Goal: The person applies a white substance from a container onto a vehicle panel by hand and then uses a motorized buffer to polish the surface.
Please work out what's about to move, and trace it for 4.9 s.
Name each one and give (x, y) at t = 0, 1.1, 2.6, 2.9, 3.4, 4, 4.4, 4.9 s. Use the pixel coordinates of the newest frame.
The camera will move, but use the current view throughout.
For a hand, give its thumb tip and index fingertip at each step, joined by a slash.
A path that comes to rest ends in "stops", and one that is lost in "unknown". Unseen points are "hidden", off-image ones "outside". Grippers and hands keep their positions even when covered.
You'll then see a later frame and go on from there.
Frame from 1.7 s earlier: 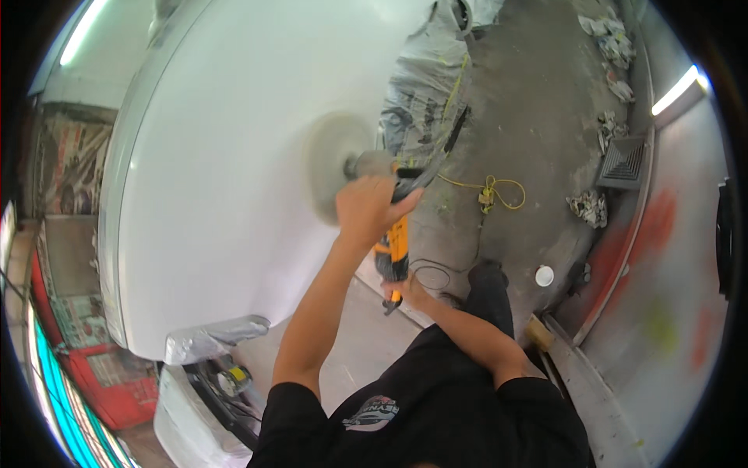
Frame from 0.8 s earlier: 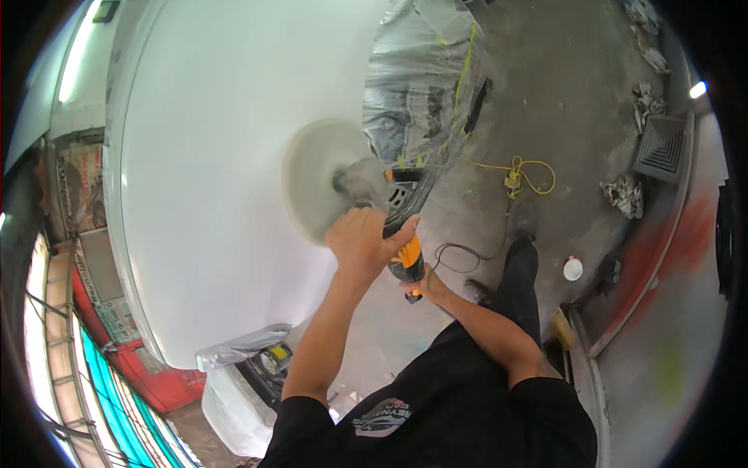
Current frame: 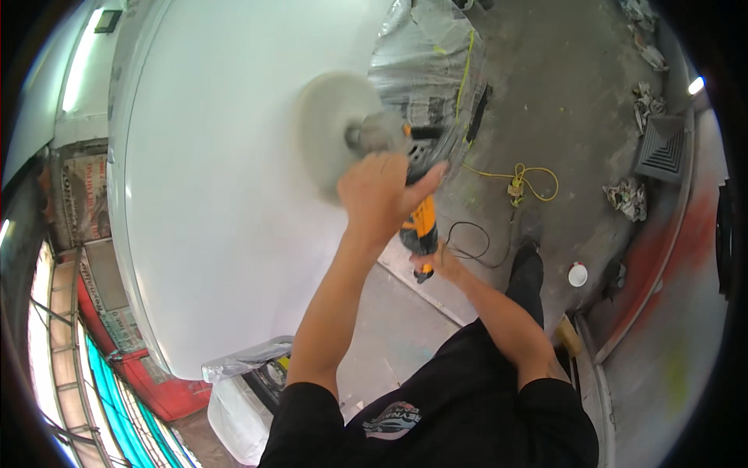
orange and black rotary buffer with round pad: (395, 158) (364, 231) (394, 253) (399, 233) (396, 198) (389, 254) (389, 239) (423, 61)
left hand: (437, 170)/(399, 183) (390, 263)/(358, 272) (441, 237)/(414, 238) (459, 217)/(427, 216) (465, 176)/(428, 175) (437, 242)/(411, 243) (441, 232)/(413, 233) (489, 26)/(441, 18)
right hand: (412, 259)/(417, 258) (381, 310)/(384, 302) (389, 345)/(392, 343) (393, 334)/(395, 333) (393, 314)/(393, 310) (387, 344)/(392, 343) (389, 336)/(395, 337) (415, 183)/(421, 189)

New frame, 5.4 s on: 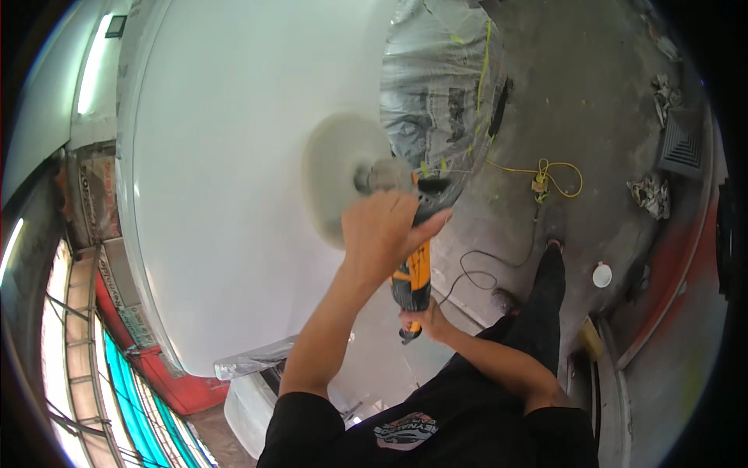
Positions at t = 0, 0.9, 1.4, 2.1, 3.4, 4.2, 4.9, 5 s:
orange and black rotary buffer with round pad: (395, 205) (426, 57) (392, 214) (446, 39) (452, 33) (400, 189) (427, 103) (413, 141)
left hand: (443, 214)/(406, 219) (493, 12)/(440, 11) (433, 240)/(397, 247) outside outside (445, 212)/(408, 216) (485, 82)/(437, 81) (467, 147)/(422, 148)
right hand: (403, 316)/(411, 321) (429, 189)/(436, 196) (409, 319)/(415, 322) (447, 151)/(451, 169) (451, 147)/(453, 160) (407, 304)/(415, 307) (435, 230)/(437, 232) (425, 264)/(430, 268)

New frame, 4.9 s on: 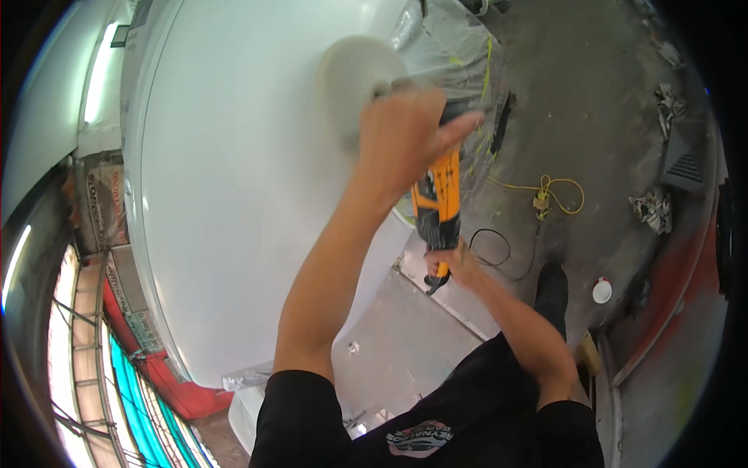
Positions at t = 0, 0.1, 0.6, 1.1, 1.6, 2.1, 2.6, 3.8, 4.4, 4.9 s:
orange and black rotary buffer with round pad: (421, 138) (407, 175) (402, 196) (437, 81) (395, 263) (390, 238) (398, 261) (429, 285) (400, 231) (393, 212)
left hand: (475, 122)/(428, 122) (456, 188)/(413, 190) (445, 217)/(406, 222) (495, 25)/(437, 31) (434, 283)/(404, 282) (447, 262)/(419, 268) (448, 278)/(418, 286) (459, 274)/(441, 275) (449, 251)/(415, 260) (435, 239)/(394, 246)
right hand: (430, 258)/(433, 259) (420, 289)/(426, 293) (416, 307)/(422, 311) (435, 198)/(438, 207) (393, 354)/(397, 356) (392, 341)/(394, 336) (405, 354)/(407, 348) (431, 351)/(433, 349) (402, 328)/(409, 332) (414, 314)/(417, 314)

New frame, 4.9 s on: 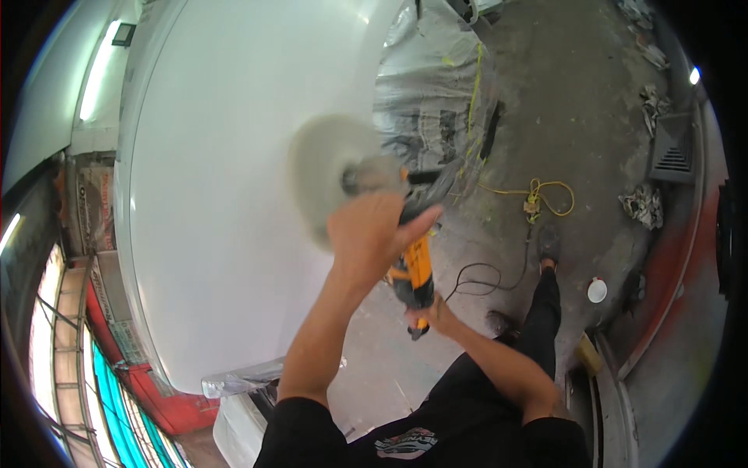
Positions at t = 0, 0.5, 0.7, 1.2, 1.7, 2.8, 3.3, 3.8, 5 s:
orange and black rotary buffer with round pad: (388, 199) (428, 90) (442, 69) (391, 249) (390, 241) (409, 276) (422, 293) (398, 255) (388, 266)
left hand: (434, 214)/(392, 221) (481, 65)/(439, 65) (486, 25)/(439, 25) (439, 266)/(407, 268) (446, 257)/(413, 264) (447, 286)/(428, 288) (451, 275)/(435, 274) (443, 266)/(414, 268) (396, 298)/(379, 311)
right hand: (408, 313)/(411, 313) (438, 217)/(440, 223) (448, 169)/(448, 183) (394, 348)/(398, 346) (394, 344)/(398, 342) (409, 360)/(411, 353) (423, 358)/(422, 356) (406, 341)/(408, 339) (417, 333)/(422, 334)

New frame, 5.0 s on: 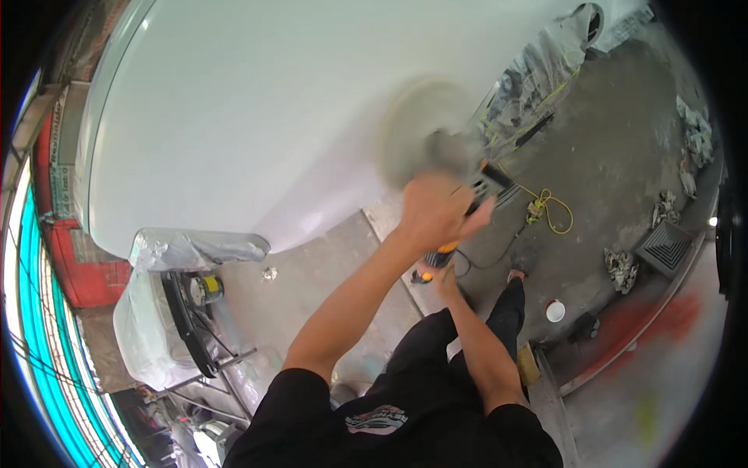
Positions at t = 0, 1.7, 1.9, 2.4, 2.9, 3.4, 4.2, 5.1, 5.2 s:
orange and black rotary buffer with round pad: (450, 173) (310, 264) (346, 239) (452, 166) (303, 271) (444, 185) (333, 261) (316, 271) (322, 267)
left hand: (489, 201)/(460, 207) (311, 299)/(303, 310) (347, 277)/(336, 290) (481, 197)/(456, 208) (306, 308)/(300, 322) (471, 206)/(450, 218) (329, 294)/(325, 307) (314, 303)/(310, 315) (318, 299)/(314, 312)
right hand: (418, 263)/(422, 267) (329, 315)/(332, 306) (356, 302)/(357, 290) (404, 252)/(403, 257) (327, 320)/(329, 312) (404, 263)/(406, 265) (362, 303)/(366, 297) (347, 312)/(349, 307) (352, 310)/(353, 304)

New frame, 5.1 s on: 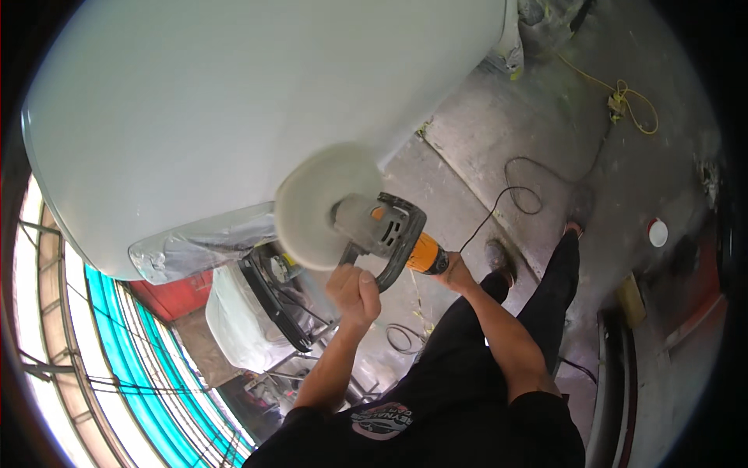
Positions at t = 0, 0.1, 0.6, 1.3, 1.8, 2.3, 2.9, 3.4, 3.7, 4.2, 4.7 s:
orange and black rotary buffer with round pad: (374, 227) (380, 221) (524, 36) (378, 198) (520, 17) (376, 211) (489, 99) (369, 237) (482, 116) (403, 201) (472, 133)
left hand: (370, 274)/(369, 290) (373, 268)/(373, 286) (579, 53)/(555, 79) (386, 254)/(382, 273) (586, 26)/(551, 46) (377, 258)/(373, 276) (495, 132)/(479, 156) (365, 282)/(369, 294) (494, 150)/(476, 174) (436, 233)/(419, 248) (535, 140)/(511, 148)
right hand: (427, 267)/(428, 260) (432, 263)/(433, 255) (492, 186)/(495, 189) (428, 246)/(430, 236) (483, 162)/(487, 159) (423, 264)/(425, 255) (475, 208)/(480, 200) (430, 256)/(430, 249) (464, 210)/(468, 209) (387, 277)/(387, 267) (426, 230)/(428, 230)

